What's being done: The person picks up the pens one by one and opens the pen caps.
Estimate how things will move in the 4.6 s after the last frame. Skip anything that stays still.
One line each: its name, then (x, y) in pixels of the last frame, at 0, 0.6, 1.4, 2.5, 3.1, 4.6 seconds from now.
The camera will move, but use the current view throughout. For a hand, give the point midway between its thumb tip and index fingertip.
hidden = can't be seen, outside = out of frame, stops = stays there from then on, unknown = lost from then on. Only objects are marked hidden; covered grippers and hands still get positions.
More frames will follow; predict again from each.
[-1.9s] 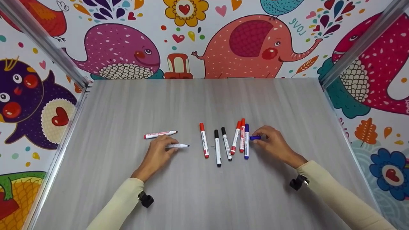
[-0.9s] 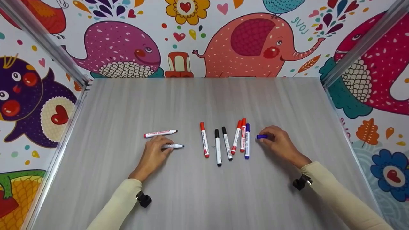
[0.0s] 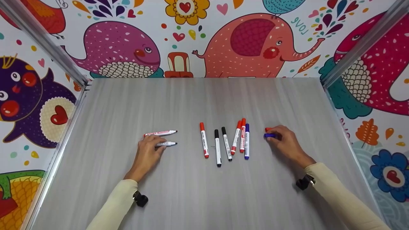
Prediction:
left hand: (165, 148) (163, 145) (163, 143) (179, 148) (187, 151) (202, 156)
right hand: (267, 139) (271, 140) (271, 138) (257, 134) (247, 134) (222, 136)

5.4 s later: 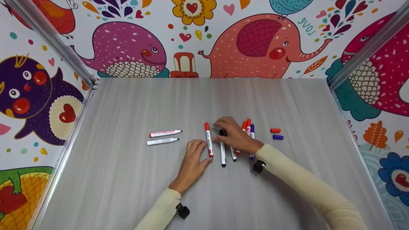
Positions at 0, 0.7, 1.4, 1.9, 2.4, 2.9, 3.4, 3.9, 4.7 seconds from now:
white marker with red tip: (209, 141) (209, 141) (209, 141) (211, 142) (218, 146) (222, 146) (224, 143) (223, 142) (220, 142)
red marker cap: (207, 127) (207, 127) (207, 127) (211, 126) (218, 128) (225, 129) (229, 129) (232, 133) (234, 138)
left hand: (210, 154) (212, 152) (212, 152) (213, 153) (220, 155) (223, 155) (225, 152) (224, 148) (223, 147)
right hand: (213, 135) (208, 134) (206, 133) (209, 131) (216, 132) (222, 131) (226, 132) (230, 136) (231, 142)

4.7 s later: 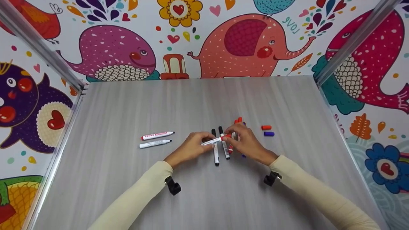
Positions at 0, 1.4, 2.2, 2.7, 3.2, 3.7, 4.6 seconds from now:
white marker with red tip: (213, 141) (216, 143) (217, 142) (200, 139) (192, 140) (184, 140) (170, 146)
red marker cap: (226, 137) (224, 142) (224, 142) (238, 134) (242, 133) (246, 133) (253, 138)
left hand: (215, 146) (219, 147) (219, 145) (204, 143) (196, 144) (187, 144) (172, 150)
right hand: (223, 140) (219, 148) (219, 147) (232, 141) (237, 138) (242, 137) (251, 144)

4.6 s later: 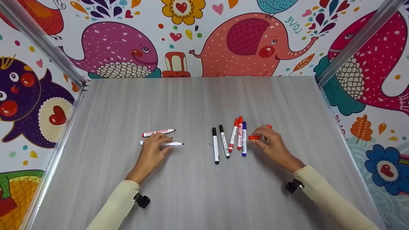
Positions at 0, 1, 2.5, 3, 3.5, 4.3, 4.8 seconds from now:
white marker with red tip: (170, 144) (161, 145) (159, 148) (159, 148) (153, 144) stops
red marker cap: (254, 137) (261, 139) (271, 139) stops
left hand: (172, 148) (163, 149) (160, 151) (160, 150) (167, 149) (183, 151) (191, 152)
right hand: (251, 143) (258, 144) (269, 143) (269, 142) (267, 140) (254, 137) (246, 136)

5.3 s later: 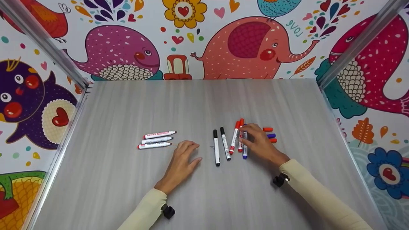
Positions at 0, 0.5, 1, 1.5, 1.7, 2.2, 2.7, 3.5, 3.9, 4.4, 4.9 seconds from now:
left hand: (200, 155) (207, 156) (212, 158) (217, 161) (217, 161) (219, 162) stops
right hand: (238, 139) (232, 139) (226, 139) (221, 138) (219, 137) (216, 137) (215, 138) (214, 138) (215, 136) (217, 137) (215, 139)

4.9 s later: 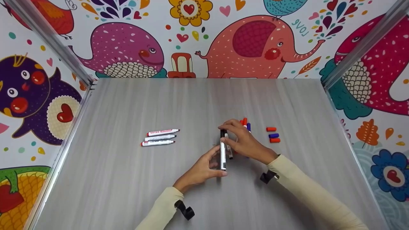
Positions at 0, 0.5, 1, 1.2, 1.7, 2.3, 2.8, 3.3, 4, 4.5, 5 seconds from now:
left hand: (225, 161) (222, 160) (222, 158) (221, 158) stops
right hand: (218, 138) (221, 143) (224, 150) (225, 153) (225, 156) stops

